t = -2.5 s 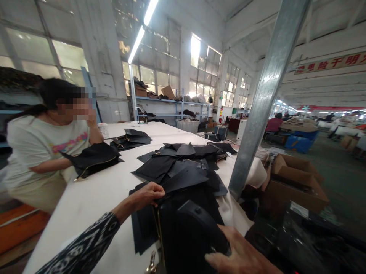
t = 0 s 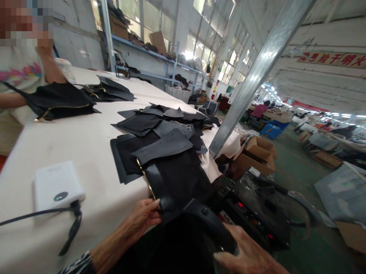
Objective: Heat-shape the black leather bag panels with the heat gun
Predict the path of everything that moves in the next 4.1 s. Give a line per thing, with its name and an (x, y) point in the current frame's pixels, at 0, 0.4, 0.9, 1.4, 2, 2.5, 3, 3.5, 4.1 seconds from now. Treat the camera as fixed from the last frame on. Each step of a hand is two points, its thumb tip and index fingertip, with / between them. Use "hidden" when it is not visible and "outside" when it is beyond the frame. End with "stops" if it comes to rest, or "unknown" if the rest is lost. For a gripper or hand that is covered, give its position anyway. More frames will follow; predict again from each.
black heat gun with hose: (210, 225) (196, 225) (210, 217) (197, 216) (224, 195) (208, 183) (235, 203) (237, 218) hidden
black leather bag panel with gold zipper: (174, 175) (172, 172) (174, 171) (177, 170) (180, 169) (181, 166) (174, 181) (177, 192) (190, 187)
right hand: (218, 253)/(215, 239) (202, 260)/(202, 249) (218, 249)/(217, 244) (206, 250)/(205, 244) (227, 216)/(227, 219) (211, 200)/(208, 199) (236, 220)/(233, 219) (241, 236)/(234, 233) unknown

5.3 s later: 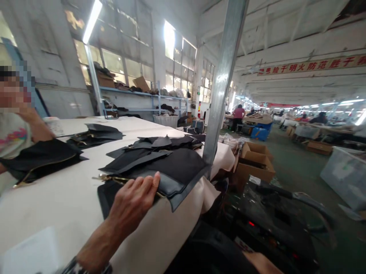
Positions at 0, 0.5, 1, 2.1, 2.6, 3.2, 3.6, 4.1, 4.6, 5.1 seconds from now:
black heat gun with hose: hidden (194, 234) (181, 230) (172, 198) (137, 184) (126, 183) (148, 183) (134, 190) (141, 193) (164, 188)
black leather bag panel with gold zipper: (160, 171) (155, 193) (153, 190) (154, 191) (151, 196) (146, 194) (146, 198) (149, 198) (153, 203) (157, 209)
left hand: (146, 189)/(158, 175) (133, 223)/(143, 210) (134, 225)/(142, 209) (120, 212)/(119, 215) (112, 211)/(117, 211) (110, 210)/(117, 211) (110, 189)/(113, 196) (116, 188)/(113, 201) (120, 193)/(119, 206) (125, 225)/(128, 229)

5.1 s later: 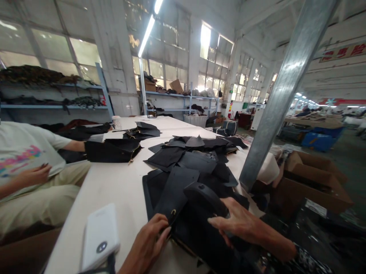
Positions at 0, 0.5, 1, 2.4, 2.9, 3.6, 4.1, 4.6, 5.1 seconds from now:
black heat gun with hose: (207, 199) (210, 215) hidden (227, 215) (231, 219) (235, 204) (217, 198) (183, 182) (187, 175)
black leather bag panel with gold zipper: (194, 217) (196, 215) (184, 197) (175, 201) (180, 209) (186, 221) (180, 219) (176, 218) (175, 216)
left hand: (166, 225)/(168, 230) (167, 216)/(160, 228) (161, 163)/(158, 170) (183, 236)/(188, 236) unknown
right hand: (210, 221)/(218, 228) (217, 239)/(218, 238) unknown

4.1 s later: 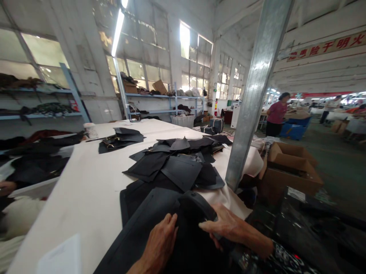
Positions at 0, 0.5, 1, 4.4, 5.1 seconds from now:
black heat gun with hose: (199, 208) (161, 195) (164, 186) hidden hidden
right hand: (201, 225)/(207, 230) (161, 210)/(171, 204) (160, 198)/(171, 197) unknown

